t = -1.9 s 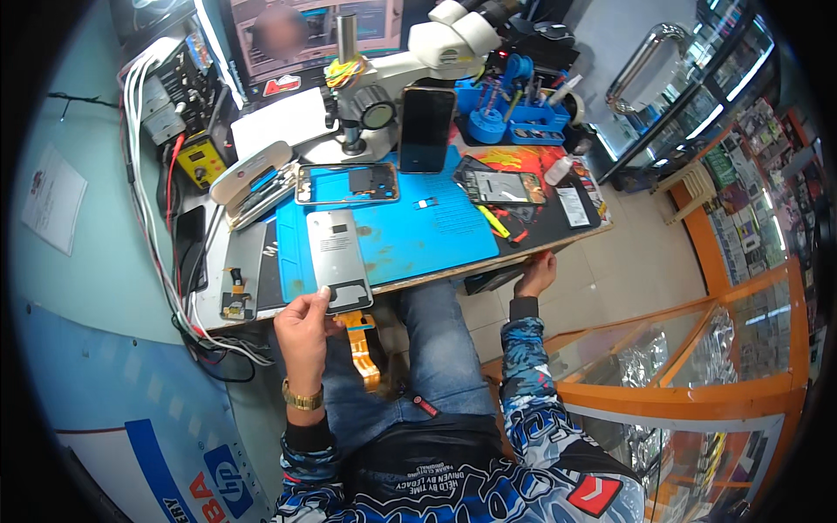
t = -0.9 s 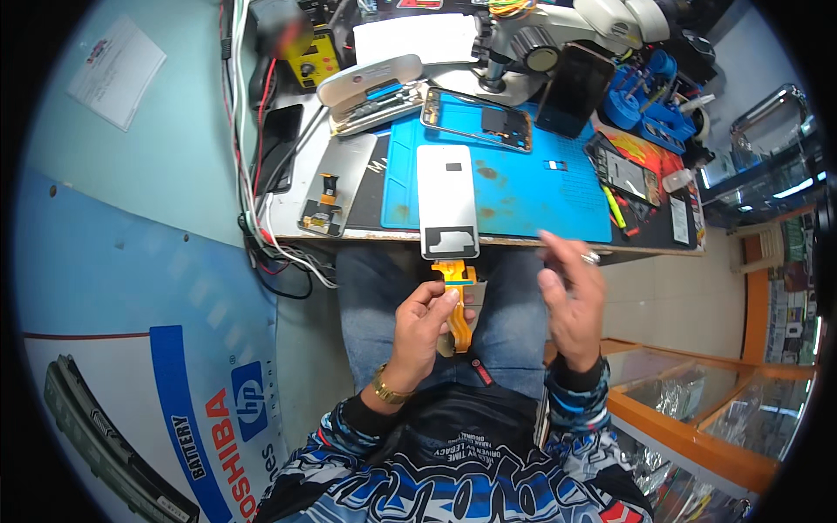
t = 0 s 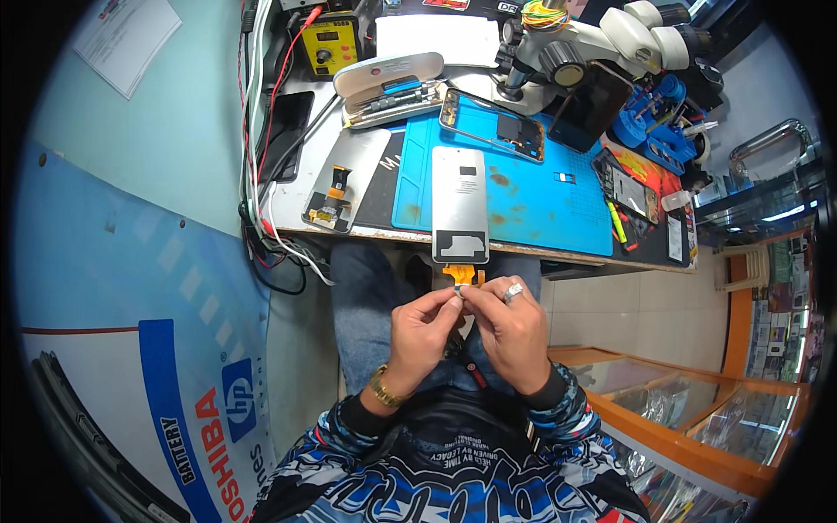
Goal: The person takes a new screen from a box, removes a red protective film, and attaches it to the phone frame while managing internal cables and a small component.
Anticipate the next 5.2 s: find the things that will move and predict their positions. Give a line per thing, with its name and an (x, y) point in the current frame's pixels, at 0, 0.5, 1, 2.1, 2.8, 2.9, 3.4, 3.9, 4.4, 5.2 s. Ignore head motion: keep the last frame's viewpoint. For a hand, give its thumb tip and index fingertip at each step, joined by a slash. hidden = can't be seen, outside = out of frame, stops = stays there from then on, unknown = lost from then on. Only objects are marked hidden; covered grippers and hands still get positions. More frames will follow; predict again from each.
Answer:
left hand: (456, 300)/(464, 289) (455, 301)/(461, 289) (458, 301)/(463, 288) (455, 301)/(460, 287) (453, 297)/(458, 283) (453, 297)/(457, 284) (457, 297)/(460, 283) (447, 303)/(436, 277) (444, 278)/(450, 260) (452, 243)/(448, 232)
right hand: (476, 308)/(468, 288) (472, 307)/(465, 287) (472, 306)/(467, 288) (469, 304)/(465, 289) (469, 302)/(465, 287) (469, 303)/(466, 288) (471, 299)/(467, 286) (622, 290)/(627, 281) (633, 267)/(636, 259) (459, 349)/(457, 333)

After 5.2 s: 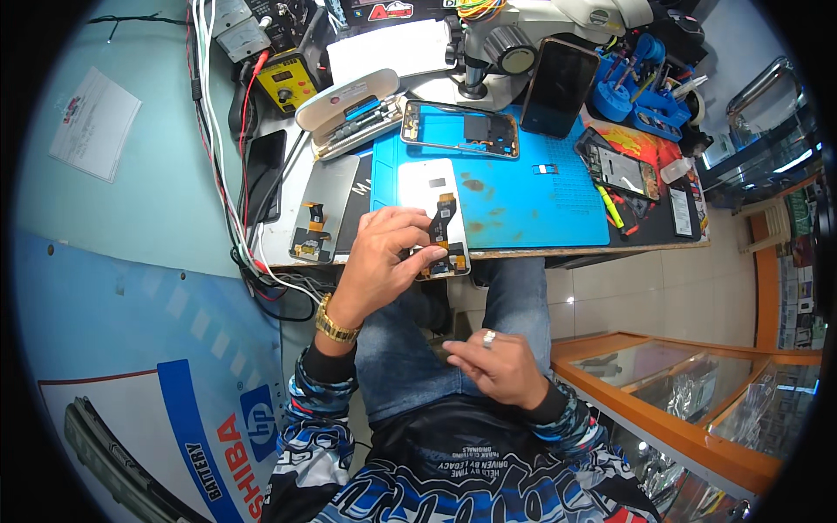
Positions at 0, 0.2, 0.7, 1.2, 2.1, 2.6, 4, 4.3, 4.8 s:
thin blue adhesive backing strip: hidden (430, 334) (434, 319) (431, 303) (428, 275) hidden hidden hidden hidden
left hand: (436, 256)/(430, 246) (436, 254)/(433, 245) (439, 251)/(431, 242) (439, 251)/(431, 242) (437, 244)/(431, 234) (432, 222)/(422, 198) (437, 236)/(423, 197) (438, 240)/(427, 206) (413, 260)/(429, 265)
right hand: (456, 360)/(452, 345) (449, 361)/(433, 339) (448, 348)/(430, 317) (444, 335)/(428, 301) (442, 309)/(428, 273) (467, 269)/(445, 235) (462, 264)/(464, 248) (458, 248)/(459, 235) (485, 190)/(488, 176)

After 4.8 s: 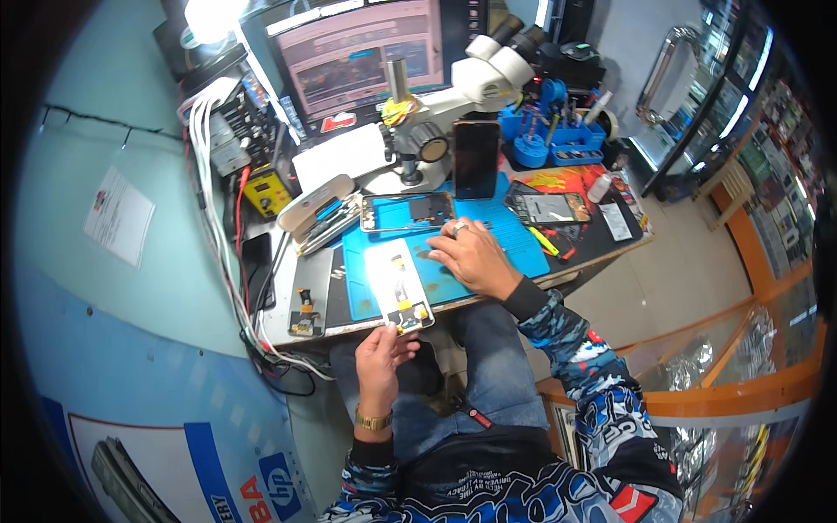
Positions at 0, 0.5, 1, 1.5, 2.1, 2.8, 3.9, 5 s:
small dark rectangular sticker: hidden hidden hidden hidden (413, 265) (410, 265) (561, 303) hidden
left hand: (388, 325)/(403, 328) (381, 328)/(393, 335) (367, 315)/(360, 330) (403, 281)/(409, 263) (403, 286)/(402, 281) (403, 286)/(402, 282) (398, 287)/(391, 278) (385, 281)/(383, 275)
right hand: (434, 257)/(434, 245) (454, 257)/(455, 250) (445, 269)/(438, 261) (438, 272)/(427, 266) (441, 274)/(429, 265) (439, 272)/(424, 266) (563, 315)/(563, 305) (508, 298)/(530, 276)

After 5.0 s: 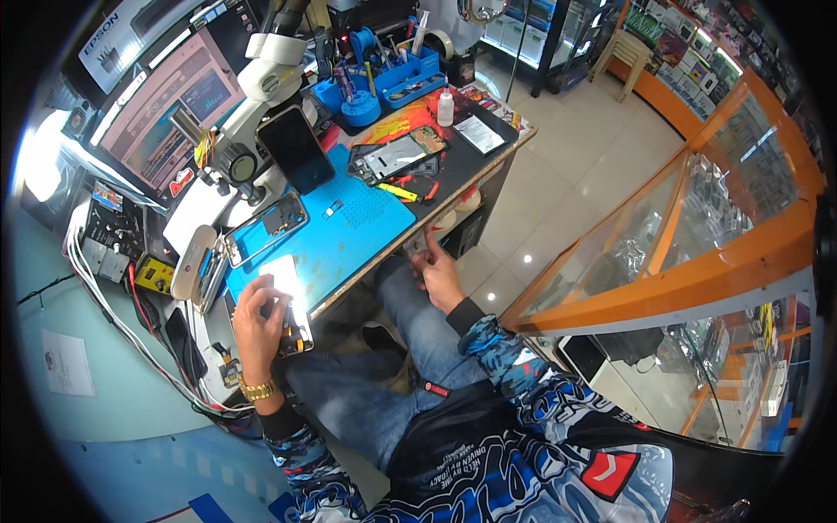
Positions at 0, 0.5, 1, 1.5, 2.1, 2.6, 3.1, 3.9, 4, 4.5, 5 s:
new silver-backed phone screen with flex cable: (286, 306) (290, 304) (296, 303) (294, 303) (295, 304) (298, 301) (296, 304) (307, 302) (307, 302) (304, 303) (300, 303)
left hand: (279, 300)/(275, 295) (282, 301)/(277, 296) (272, 304)/(279, 298) (278, 333)/(266, 322) (288, 369)/(280, 360) (295, 351)/(294, 347) (294, 351)/(288, 348) (322, 352)/(307, 343) (323, 352)/(306, 342) (330, 359)/(320, 351) (328, 356)/(315, 345)
right hand: (412, 258)/(427, 225) (493, 195)/(494, 176) (486, 87)/(482, 81) (444, 189)/(436, 170) (457, 144)/(464, 121) (357, 306)/(350, 301) (326, 320)/(323, 332) (334, 329)/(330, 320) (333, 330)/(328, 323) (349, 359)/(343, 350) (336, 351)/(326, 343)

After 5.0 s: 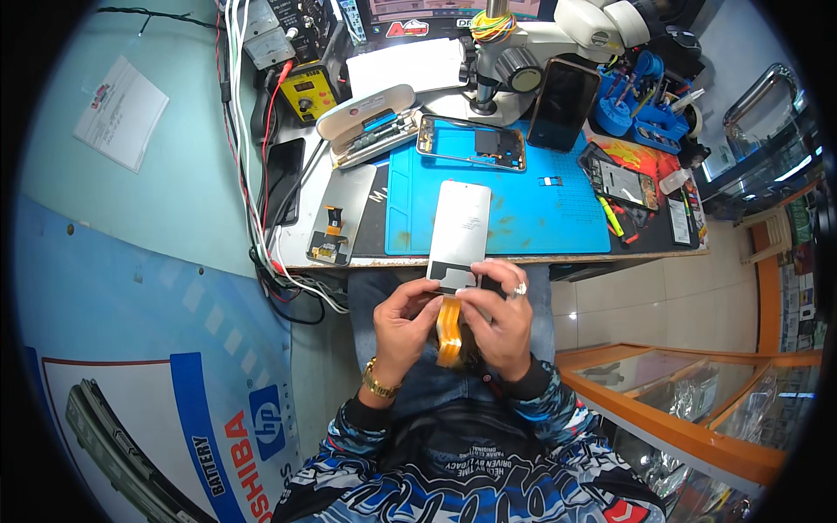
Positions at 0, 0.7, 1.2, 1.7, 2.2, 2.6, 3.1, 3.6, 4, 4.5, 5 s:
new silver-backed phone screen with flex cable: (459, 237) (459, 236) (458, 235) (456, 234) (455, 233) (456, 232) (454, 229) (441, 249) (449, 253) (446, 253) (459, 255)
left hand: (440, 301)/(437, 282) (433, 285)/(436, 261) (441, 291)/(439, 261) (436, 276)/(441, 263) (441, 280)/(440, 263) (450, 276)/(430, 264) (450, 281)/(427, 268) (457, 287)/(460, 272) (460, 290)/(462, 269) (457, 290)/(460, 272) (471, 301)/(471, 281)
right hand: (462, 306)/(464, 295) (466, 266)/(472, 263) (460, 263)/(469, 263) (462, 258)/(468, 258) (460, 258)/(468, 258) (463, 259)/(470, 244) (465, 267)/(489, 216) (481, 281)/(481, 239) (485, 312)/(481, 275) (482, 316)/(479, 282) (489, 301)/(492, 265)

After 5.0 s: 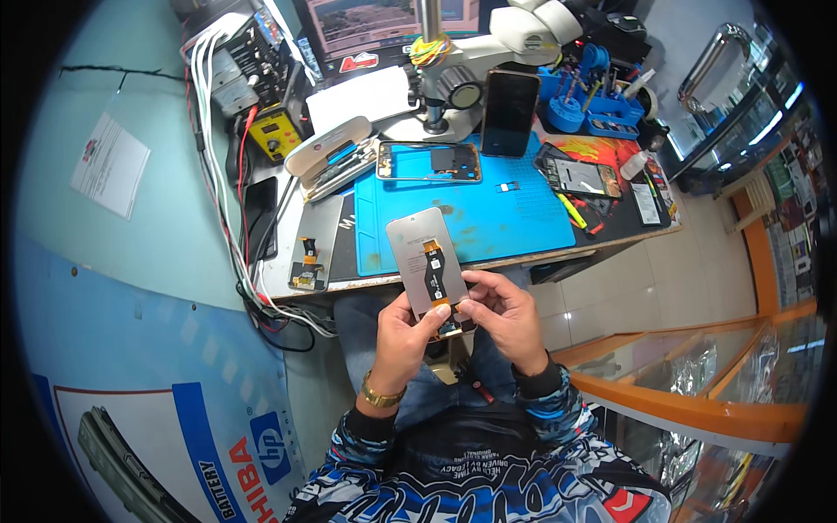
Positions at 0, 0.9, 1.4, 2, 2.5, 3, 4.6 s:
new silver-backed phone screen with flex cable: (429, 268) (604, 295) (628, 277) (607, 247) (510, 256) (495, 255) (477, 272)
black phone frame: (581, 178) (581, 178) (589, 178) (513, 200) (438, 239) (415, 242) (444, 274)
left hand: (446, 310)/(444, 291) (578, 294)/(569, 307) (578, 198)/(587, 158) (512, 229)/(508, 166) (439, 294)/(421, 197) (416, 289)/(399, 196) (452, 304)/(444, 238)
right hand: (462, 307)/(462, 273) (614, 317)/(594, 268) (635, 291)/(634, 263) (586, 264)/(618, 227) (471, 308)/(529, 220) (478, 321)/(509, 227) (473, 303)/(482, 234)

